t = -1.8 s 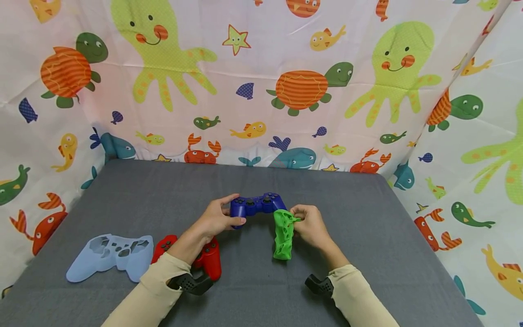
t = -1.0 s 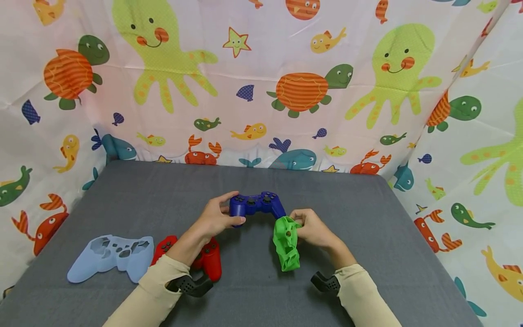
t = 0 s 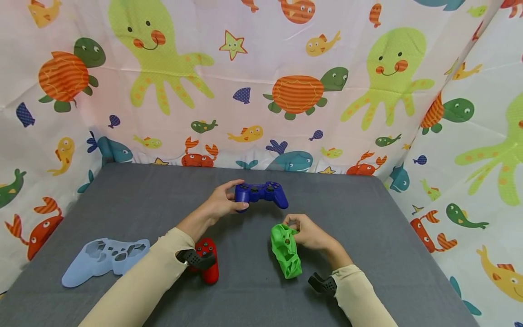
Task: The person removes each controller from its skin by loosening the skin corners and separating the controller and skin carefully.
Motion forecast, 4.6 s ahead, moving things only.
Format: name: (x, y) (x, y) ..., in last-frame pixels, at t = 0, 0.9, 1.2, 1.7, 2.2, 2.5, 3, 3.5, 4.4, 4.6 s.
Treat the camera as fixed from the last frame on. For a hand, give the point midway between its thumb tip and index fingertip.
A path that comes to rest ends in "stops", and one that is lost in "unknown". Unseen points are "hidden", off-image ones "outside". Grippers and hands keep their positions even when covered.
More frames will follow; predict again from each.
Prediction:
green silicone controller skin: (286, 250) (286, 251) (285, 250) (284, 241) (284, 231) (286, 225) (286, 221) (282, 219) (268, 216) (269, 217)
left hand: (249, 192) (249, 196) (250, 194) (246, 191) (253, 191) (261, 199) (287, 223) (284, 221) (258, 205) (261, 205)
right hand: (284, 236) (284, 236) (284, 235) (285, 226) (288, 216) (292, 213) (293, 211) (291, 213) (283, 215) (283, 215)

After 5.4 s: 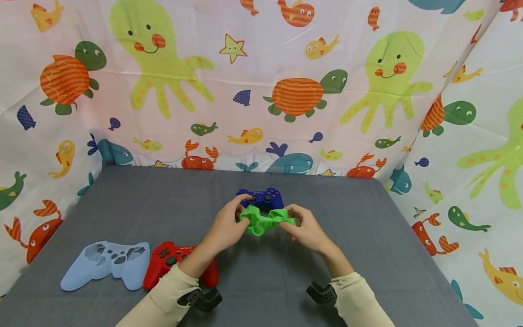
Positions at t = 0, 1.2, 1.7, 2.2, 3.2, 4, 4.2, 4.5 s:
left hand: (253, 208) (260, 216) (260, 222) (256, 209) (249, 205) (251, 206) (249, 203) (247, 201)
right hand: (280, 219) (284, 216) (285, 213) (279, 221) (282, 217) (291, 204) (288, 206) (286, 211)

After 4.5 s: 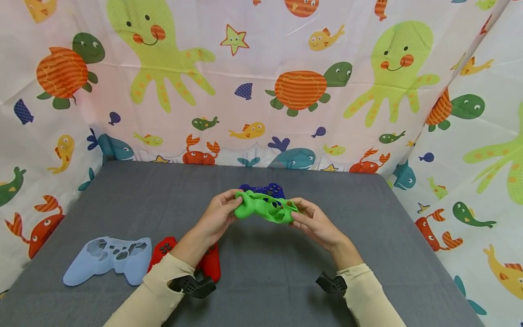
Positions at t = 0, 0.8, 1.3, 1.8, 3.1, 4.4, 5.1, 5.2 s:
green silicone controller skin: (266, 206) (279, 210) (270, 205) (296, 259) (269, 206) (268, 209) (268, 219) (262, 205)
left hand: (249, 197) (263, 208) (248, 197) (228, 185) (253, 200) (256, 201) (251, 214) (248, 210)
right hand: (289, 207) (298, 200) (288, 202) (287, 236) (290, 204) (288, 202) (294, 206) (290, 205)

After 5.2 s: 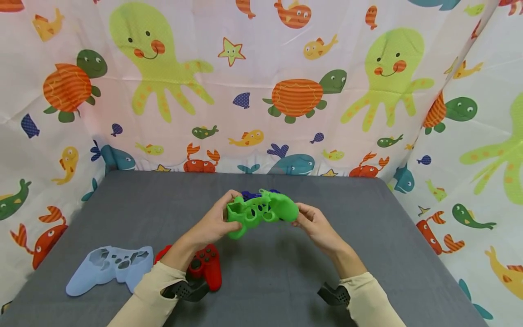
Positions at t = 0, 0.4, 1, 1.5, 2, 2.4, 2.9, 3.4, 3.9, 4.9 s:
green silicone controller skin: (261, 210) (266, 220) (266, 219) (266, 215) (269, 216) (265, 205) (266, 207) (265, 208) (281, 216) (330, 233)
left hand: (247, 215) (251, 219) (251, 218) (249, 215) (252, 215) (249, 202) (251, 201) (251, 205) (264, 215) (314, 232)
right hand: (289, 210) (290, 208) (290, 210) (288, 206) (295, 204) (290, 201) (289, 203) (290, 204) (304, 209) (351, 226)

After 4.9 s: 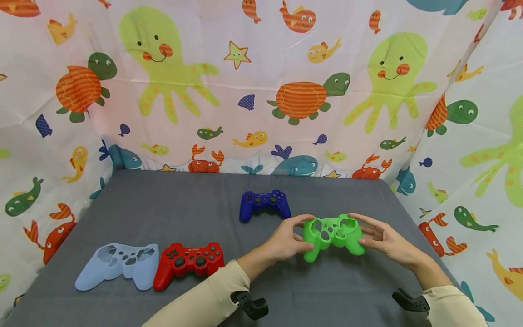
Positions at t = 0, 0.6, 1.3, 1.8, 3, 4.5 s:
green silicone controller skin: (333, 233) (355, 240) (372, 248) (379, 252) (384, 261) (387, 261)
left hand: (316, 232) (339, 239) (355, 247) (363, 251) (368, 259) (332, 233)
right hand: (354, 227) (374, 234) (391, 240) (398, 242) (400, 253) (360, 222)

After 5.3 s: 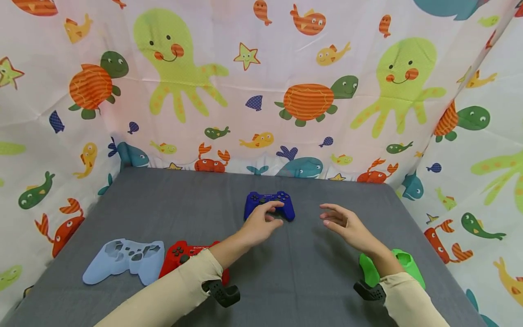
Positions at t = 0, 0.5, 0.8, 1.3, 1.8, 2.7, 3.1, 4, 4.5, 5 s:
dark blue game controller: (269, 201) (269, 201) (269, 202) (269, 202) (269, 202) (269, 201) (272, 201) (278, 208) (286, 218) (298, 228)
left hand: (286, 212) (263, 200) (255, 198) (253, 197) (254, 200) (255, 198) (258, 198) (261, 205) (268, 215) (278, 226)
right hand: (322, 213) (303, 207) (296, 202) (291, 199) (289, 200) (291, 200) (294, 200) (302, 206) (310, 217) (322, 227)

